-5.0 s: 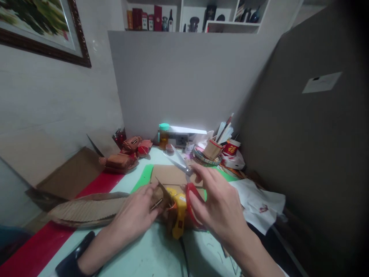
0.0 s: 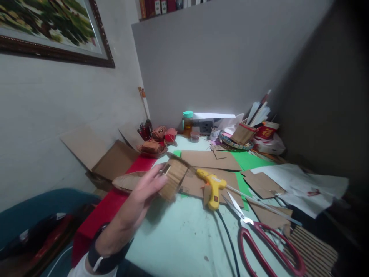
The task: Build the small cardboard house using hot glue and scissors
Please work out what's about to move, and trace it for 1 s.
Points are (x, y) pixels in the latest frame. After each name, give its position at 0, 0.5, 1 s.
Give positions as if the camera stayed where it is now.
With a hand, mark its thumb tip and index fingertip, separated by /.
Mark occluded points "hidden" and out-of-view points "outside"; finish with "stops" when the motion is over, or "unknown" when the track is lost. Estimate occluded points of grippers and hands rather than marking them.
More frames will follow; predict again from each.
small cardboard house: (173, 178) (183, 188) (195, 205)
left hand: (171, 173)/(173, 163) (171, 178)/(173, 169) (181, 182)/(199, 192)

